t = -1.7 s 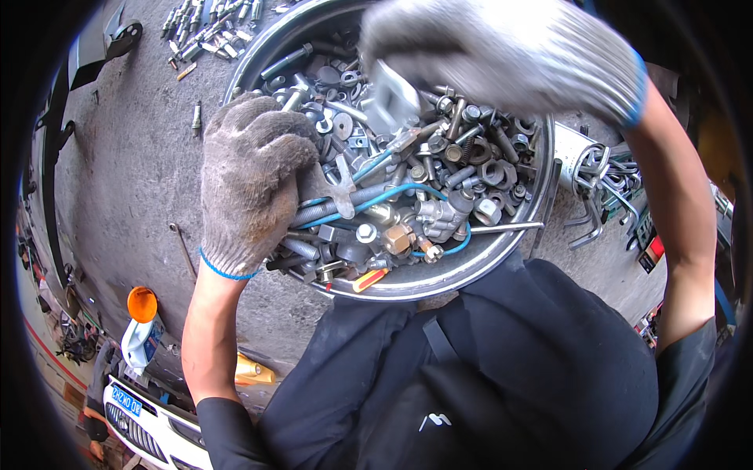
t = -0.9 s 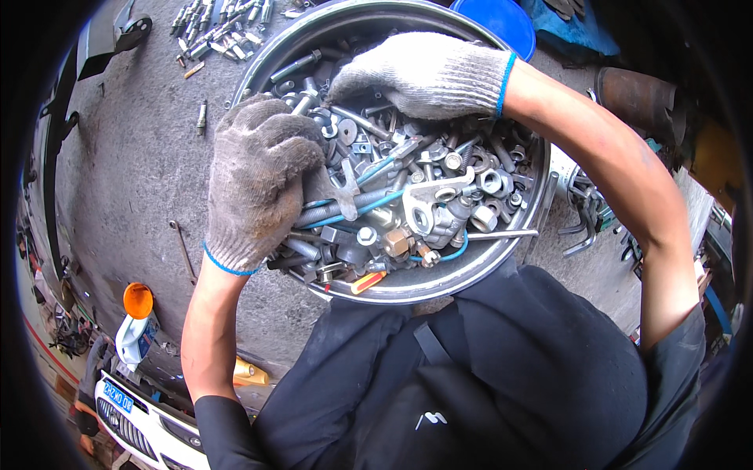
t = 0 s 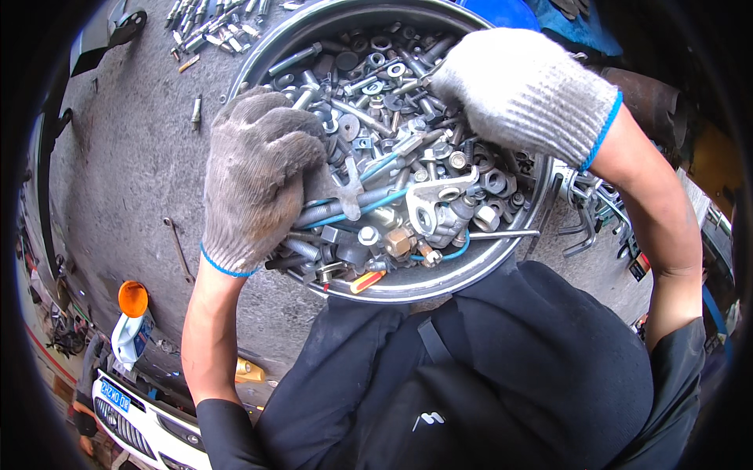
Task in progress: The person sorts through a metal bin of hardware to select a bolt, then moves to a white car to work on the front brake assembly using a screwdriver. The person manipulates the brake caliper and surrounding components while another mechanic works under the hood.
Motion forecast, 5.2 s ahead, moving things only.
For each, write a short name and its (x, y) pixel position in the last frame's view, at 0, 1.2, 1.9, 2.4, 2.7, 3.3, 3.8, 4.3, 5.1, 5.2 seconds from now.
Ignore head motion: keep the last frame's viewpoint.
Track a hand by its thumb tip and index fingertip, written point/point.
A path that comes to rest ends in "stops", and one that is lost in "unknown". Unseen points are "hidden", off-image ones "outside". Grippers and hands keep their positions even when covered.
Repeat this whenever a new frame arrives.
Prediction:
left hand: (288, 167)/(311, 151) (289, 163)/(309, 149) (294, 161)/(312, 148) (300, 157)/(315, 144) (300, 160)/(310, 151) (300, 159)/(310, 150) (303, 161)/(319, 148) (295, 162)/(315, 152) (314, 143)/(320, 124) (317, 136)/(312, 114)
right hand: (475, 94)/(443, 78) (380, 95)/(377, 83) (443, 63)/(453, 55) (444, 48)/(425, 31) (469, 99)/(468, 79) (399, 54)/(395, 46) (462, 116)/(451, 111) (371, 60)/(327, 42) (341, 71)/(334, 58) (357, 79)/(337, 62)

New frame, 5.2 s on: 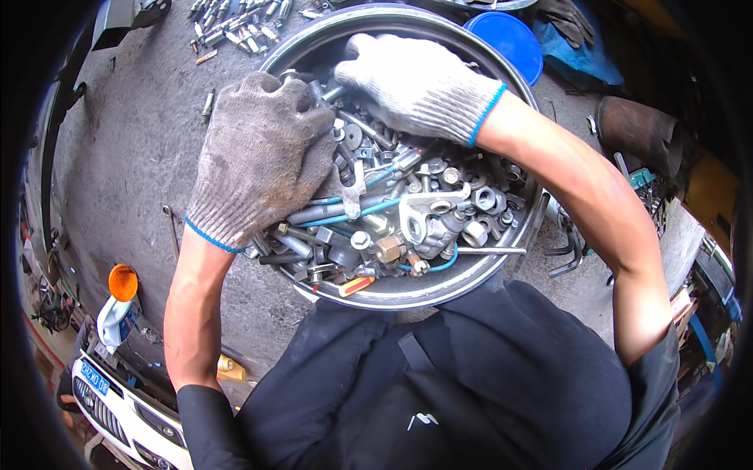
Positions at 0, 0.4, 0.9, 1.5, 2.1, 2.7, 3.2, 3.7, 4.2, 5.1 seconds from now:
right hand: (364, 91)/(347, 73) (378, 117)/(345, 94) (401, 114)/(395, 93) (457, 113)/(467, 94) (412, 108)/(399, 87) (457, 133)/(461, 115) (447, 92)/(459, 78) (445, 85)/(448, 62) (407, 88)/(387, 57) (441, 144)/(441, 127)

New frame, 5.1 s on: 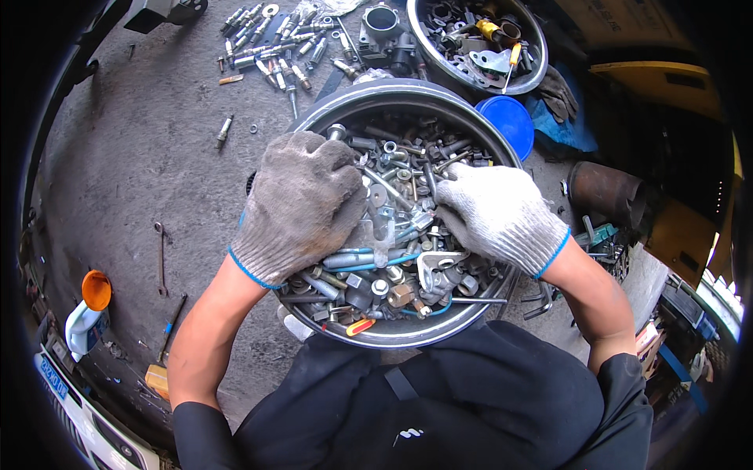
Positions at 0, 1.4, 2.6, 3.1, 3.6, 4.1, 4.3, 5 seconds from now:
left hand: (356, 198)/(349, 185) (335, 190)/(324, 189) (346, 190)/(330, 190) (347, 192)/(333, 187) (337, 193)/(330, 187) (333, 193)/(326, 189) (338, 194)/(326, 189) (332, 193)/(328, 188)
right hand: (447, 210)/(449, 195) (377, 179)/(367, 153) (412, 154)/(399, 138) (360, 155)/(352, 134) (372, 160)/(367, 135) (364, 164)/(340, 141) (366, 160)/(345, 141) (369, 151)/(379, 138)

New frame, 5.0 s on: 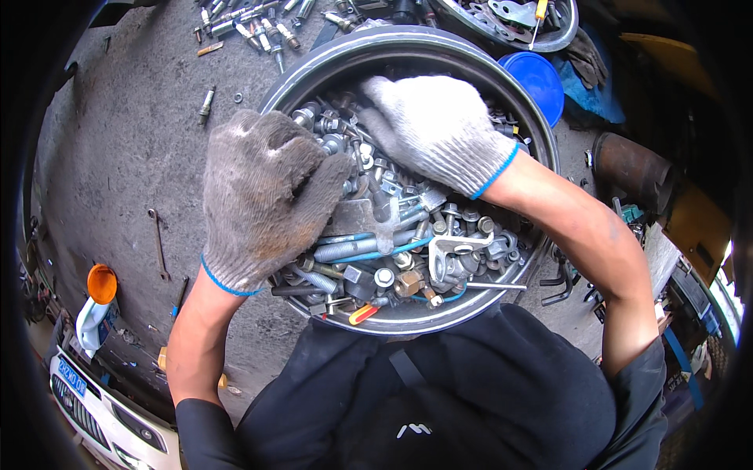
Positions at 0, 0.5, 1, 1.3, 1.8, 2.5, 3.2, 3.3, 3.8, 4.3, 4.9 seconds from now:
right hand: (369, 114)/(381, 98) (354, 121)/(358, 106) (479, 173)/(475, 151) (440, 106)/(423, 73) (353, 102)/(358, 98) (430, 160)/(426, 136) (459, 120)/(442, 87) (425, 120)/(381, 95) (382, 116)/(353, 103) (407, 126)/(399, 106) (403, 117)/(391, 104)

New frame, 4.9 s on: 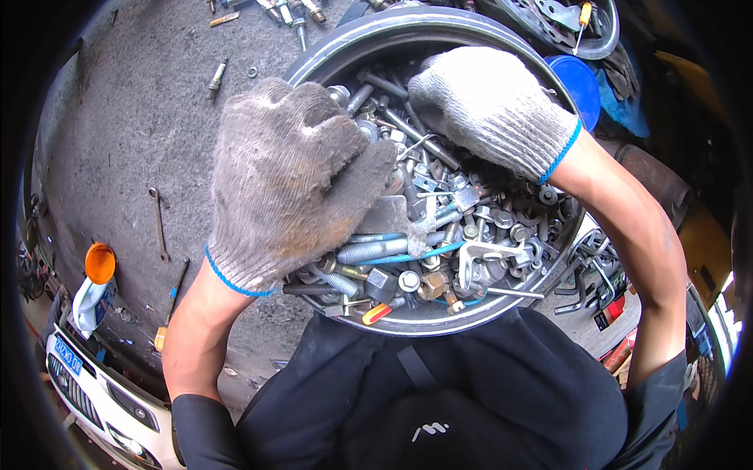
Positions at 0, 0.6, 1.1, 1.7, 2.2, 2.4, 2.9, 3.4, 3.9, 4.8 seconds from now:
small round-head screw: hidden hidden (483, 104) (538, 84) (553, 129) (580, 145) (534, 188) hidden hidden hidden
left hand: (367, 164)/(355, 152) (368, 161)/(354, 148) (372, 152)/(354, 142) (436, 121)/(417, 103) (397, 127)/(446, 79) (331, 273)/(368, 215) (413, 273)/(443, 232) (540, 169)/(522, 143) (128, 161)/(200, 129) (244, 185)/(244, 146)
right hand: (437, 107)/(425, 92) (437, 103)/(427, 90) (481, 97)/(457, 93) (522, 88)/(501, 124) (570, 94)/(552, 156) (593, 103)/(558, 141) (514, 203)/(484, 170) (631, 168)/(582, 88) (174, 225)/(176, 152) (325, 234)/(283, 197)

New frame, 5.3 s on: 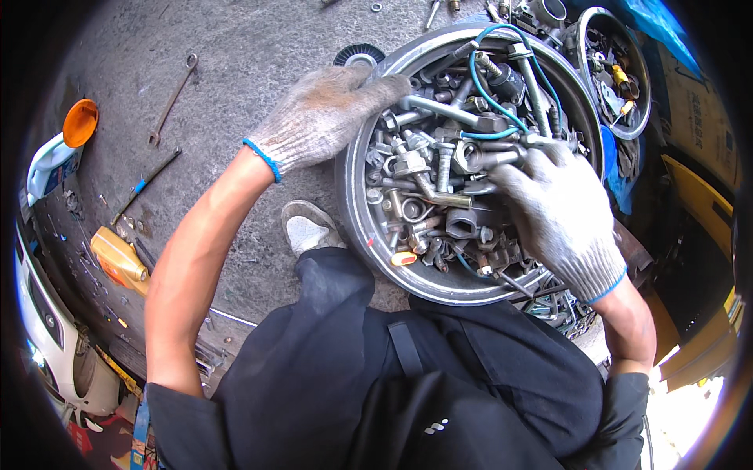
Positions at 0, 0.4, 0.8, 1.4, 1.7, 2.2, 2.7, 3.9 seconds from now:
left hand: (400, 92)/(384, 88) (398, 55)/(387, 65) (400, 61)/(395, 67) (406, 55)/(408, 55) (398, 55)/(396, 62) (398, 66)/(408, 47) (408, 53)/(411, 61) (404, 79)/(412, 56)
right hand: (516, 195)/(506, 166) (437, 162)/(429, 107) (402, 185)/(395, 145) (520, 223)/(511, 196) (544, 195)/(557, 174) (385, 207)/(377, 158) (472, 226)/(475, 192) (414, 231)/(400, 203)

